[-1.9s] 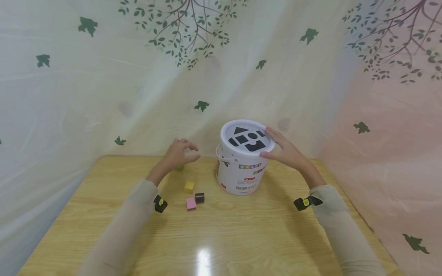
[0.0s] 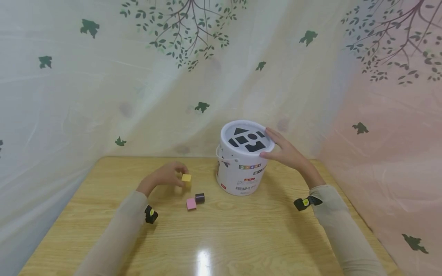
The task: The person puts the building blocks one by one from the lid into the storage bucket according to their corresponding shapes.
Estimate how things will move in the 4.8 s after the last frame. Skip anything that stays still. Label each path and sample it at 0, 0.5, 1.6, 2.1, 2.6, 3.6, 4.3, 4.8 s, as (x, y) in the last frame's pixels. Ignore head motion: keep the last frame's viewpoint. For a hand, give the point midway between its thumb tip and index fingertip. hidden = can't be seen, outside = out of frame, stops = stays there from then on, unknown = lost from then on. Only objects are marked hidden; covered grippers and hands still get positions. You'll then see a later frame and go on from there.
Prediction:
yellow cube block: (186, 179) (185, 159) (222, 130) (237, 133) (241, 134) (242, 136) hidden hidden
left hand: (187, 181) (186, 162) (222, 133) (237, 135) (241, 136) stops

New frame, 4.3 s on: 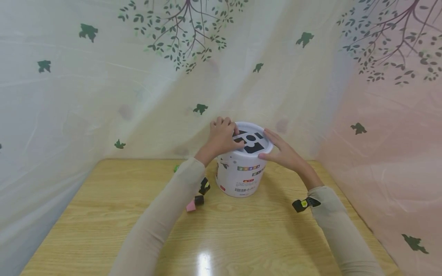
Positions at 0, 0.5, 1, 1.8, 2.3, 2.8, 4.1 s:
left hand: (240, 139) (241, 136) (225, 135) (189, 155) (180, 166) (179, 169) (180, 177)

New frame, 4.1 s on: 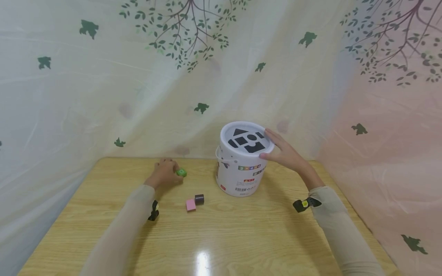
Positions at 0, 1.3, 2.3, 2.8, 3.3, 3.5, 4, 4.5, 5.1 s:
green cube block: (182, 173) (208, 134) (239, 136) (241, 138) hidden hidden hidden hidden hidden
left hand: (181, 176) (207, 137) (237, 139) (239, 140) (239, 140) (239, 140) (237, 138) (217, 141) (205, 178)

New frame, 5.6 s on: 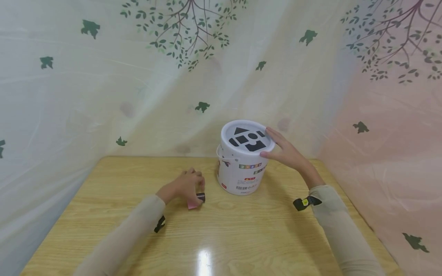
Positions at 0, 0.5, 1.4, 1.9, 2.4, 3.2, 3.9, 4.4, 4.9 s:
dark brown cylinder block: (201, 198) (201, 197) (204, 179) (207, 154) (220, 131) (248, 128) (255, 130) (255, 132) hidden
left hand: (202, 197) (201, 198) (206, 183) (209, 156) (223, 131) (250, 127) (257, 129) stops

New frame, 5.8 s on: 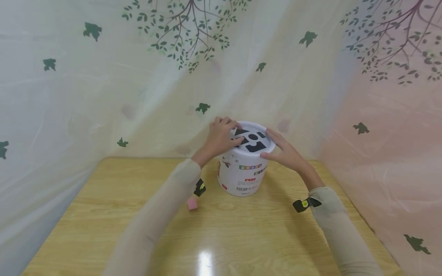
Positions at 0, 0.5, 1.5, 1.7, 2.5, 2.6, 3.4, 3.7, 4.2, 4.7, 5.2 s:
flat pink block: (193, 204) (193, 204) (193, 204) (193, 204) (196, 202) (196, 202) (205, 175) (208, 157) (223, 136) (235, 135) (232, 133)
left hand: (243, 133) (219, 138) (198, 195) (196, 201) (197, 203) (197, 203) (208, 175) (211, 158) (227, 134) (237, 133) (235, 131)

